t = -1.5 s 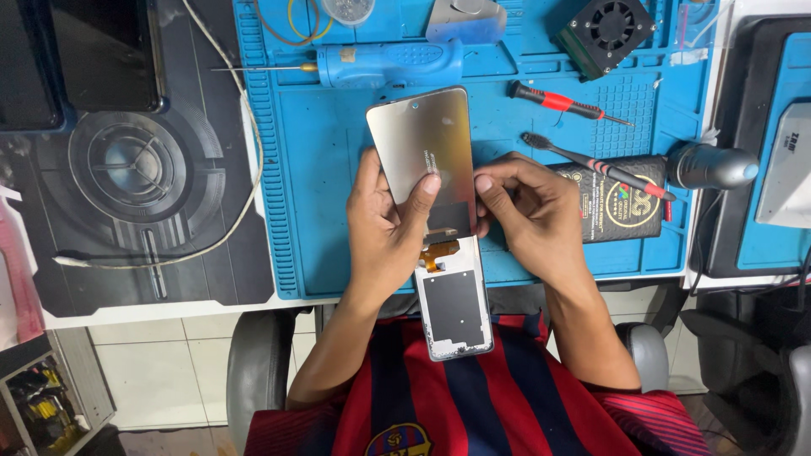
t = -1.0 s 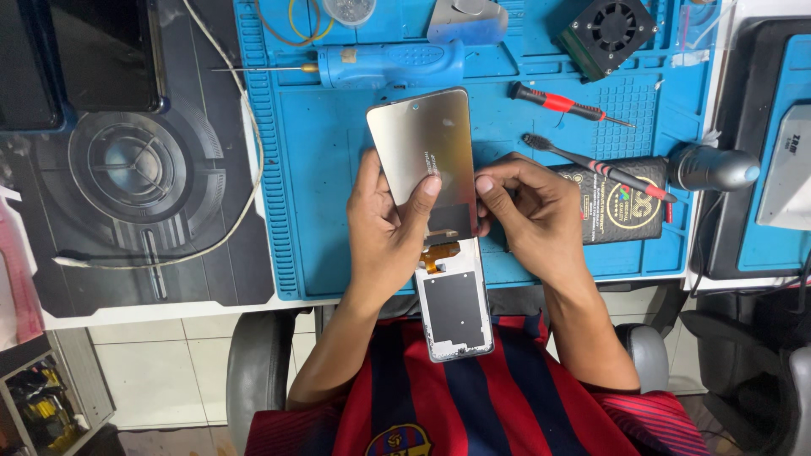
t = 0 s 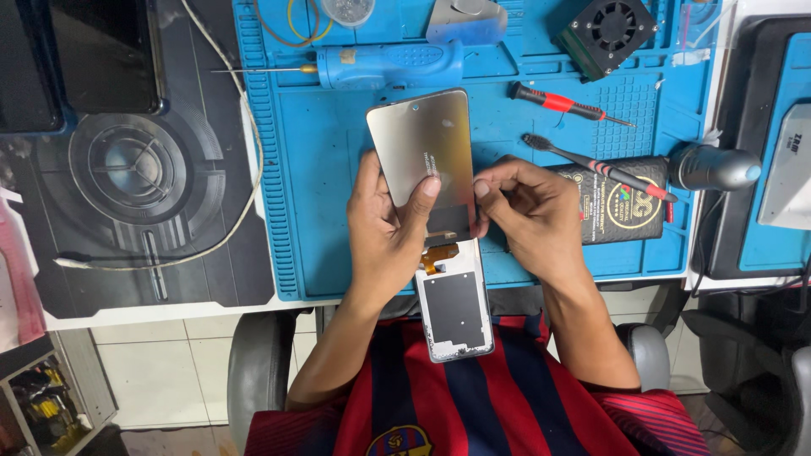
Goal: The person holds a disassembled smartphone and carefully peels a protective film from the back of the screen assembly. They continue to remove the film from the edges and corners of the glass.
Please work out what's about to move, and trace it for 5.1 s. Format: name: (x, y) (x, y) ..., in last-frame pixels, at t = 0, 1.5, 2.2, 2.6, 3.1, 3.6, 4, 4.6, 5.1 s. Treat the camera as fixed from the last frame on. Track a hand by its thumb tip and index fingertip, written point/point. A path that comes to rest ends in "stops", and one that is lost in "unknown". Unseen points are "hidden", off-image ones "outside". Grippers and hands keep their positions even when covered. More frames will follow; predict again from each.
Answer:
right hand: (480, 187)/(474, 186) (485, 194)/(474, 188) (478, 196)/(475, 200) (490, 205)/(486, 207) (478, 193)/(472, 197) (479, 201)/(476, 198) (484, 200)/(476, 196) (487, 199)/(478, 189) (483, 200)/(476, 202)

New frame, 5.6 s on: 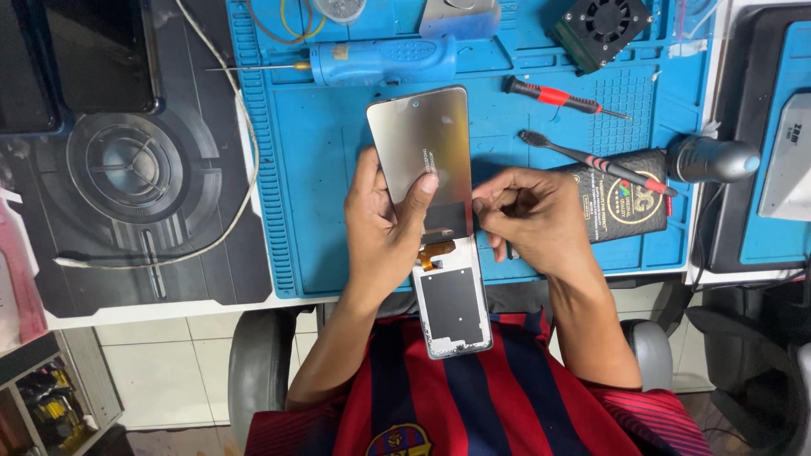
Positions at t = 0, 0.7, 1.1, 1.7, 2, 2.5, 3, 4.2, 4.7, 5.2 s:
left hand: (432, 176)/(414, 152) (427, 175)/(412, 155) (449, 195)/(399, 147) (441, 193)/(379, 127) (451, 198)/(371, 124) (450, 196)/(373, 122) (450, 196)/(375, 120) stops
right hand: (480, 209)/(475, 202) (489, 190)/(477, 197) (493, 183)/(494, 186) (485, 197)/(470, 189) (480, 200)/(468, 195) (516, 160)/(511, 191) (479, 192)/(472, 192) (480, 207)/(475, 199) (485, 201)/(477, 199) (477, 192)/(474, 196)

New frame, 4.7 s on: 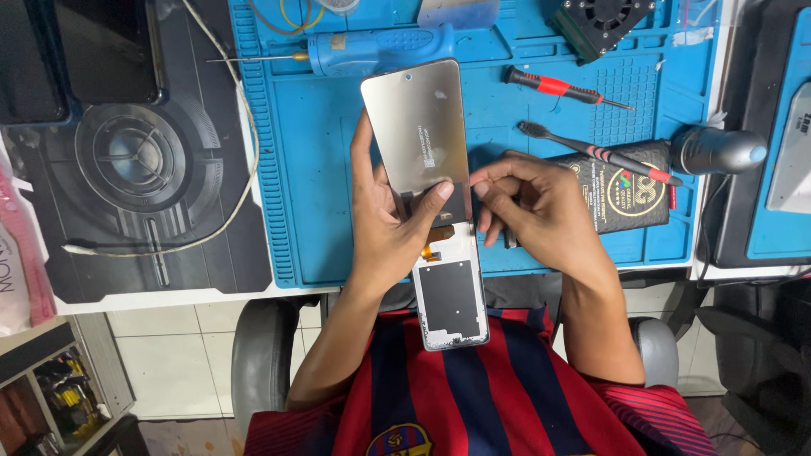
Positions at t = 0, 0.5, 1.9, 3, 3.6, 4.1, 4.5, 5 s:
right hand: (482, 190)/(474, 188) (474, 180)/(472, 185) (480, 198)/(476, 198) (478, 206)/(472, 196) (480, 204)/(478, 199) (542, 171)/(551, 176) (517, 186)/(522, 169) (479, 198)/(475, 204)

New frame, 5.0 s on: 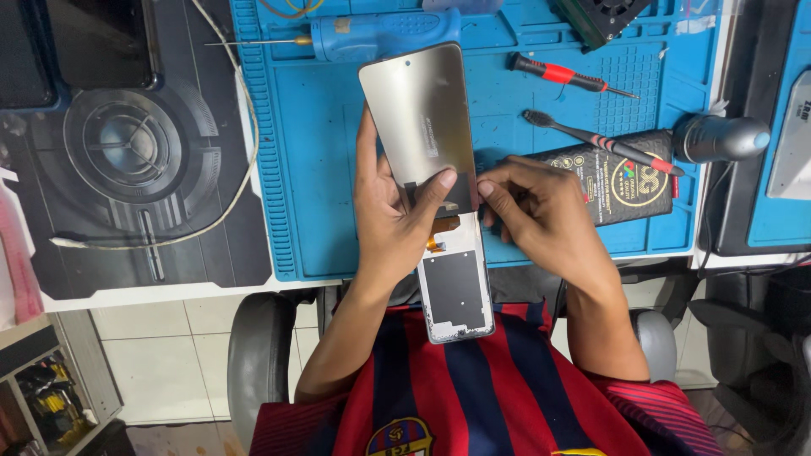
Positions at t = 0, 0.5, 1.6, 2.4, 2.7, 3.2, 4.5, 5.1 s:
black and gold battery box: (593, 184) (593, 184) (593, 184) (599, 187) (606, 183) (601, 175) (594, 164) (594, 164)
right hand: (482, 187)/(478, 194) (484, 196)/(476, 190) (495, 201)/(479, 193) (517, 245)/(514, 221) (523, 237)/(507, 208) (518, 176)/(512, 177) (483, 192)/(481, 190) (516, 197)/(516, 181)

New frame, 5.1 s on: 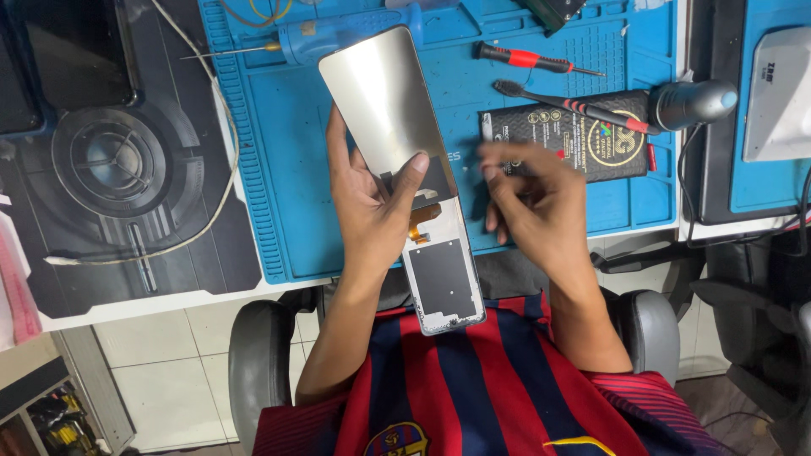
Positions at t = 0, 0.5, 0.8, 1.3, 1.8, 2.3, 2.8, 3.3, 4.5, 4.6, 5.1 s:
right hand: (489, 176)/(488, 160) (470, 191)/(462, 191) (468, 193)/(462, 190) (462, 199)/(462, 194) (467, 192)/(465, 194) (464, 188)/(458, 193) (463, 192)/(460, 194) (462, 193)/(461, 196) (465, 187)/(461, 193) stops

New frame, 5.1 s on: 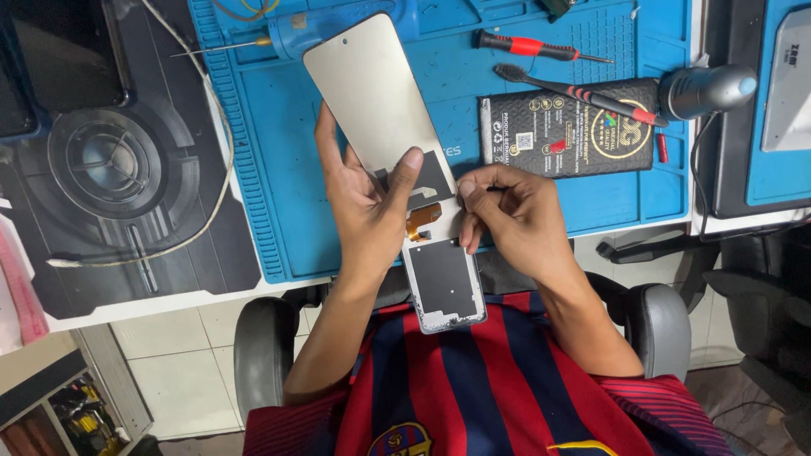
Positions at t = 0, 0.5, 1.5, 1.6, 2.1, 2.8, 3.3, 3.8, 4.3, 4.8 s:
disassembled smartphone with attached screen: (408, 176) (410, 176) (409, 178) (409, 178) (408, 177) (406, 177) (418, 190) (408, 197) stops
left hand: (420, 153)/(332, 92) (420, 155)/(335, 94) (419, 154)/(335, 92) (420, 153)/(336, 92) (417, 155)/(332, 95) (416, 156)/(331, 96) (424, 161)/(354, 98) (318, 136)/(314, 107) (304, 86)/(286, 84) (292, 44)/(286, 4)
right hand: (466, 186)/(458, 192) (464, 191)/(459, 193) (460, 199)/(461, 202) (460, 197)/(464, 200) (464, 196)/(463, 193) (480, 191)/(481, 195) (461, 154)/(458, 108) (431, 89)/(440, 81) (430, 97)/(442, 90) (429, 101)/(435, 83)

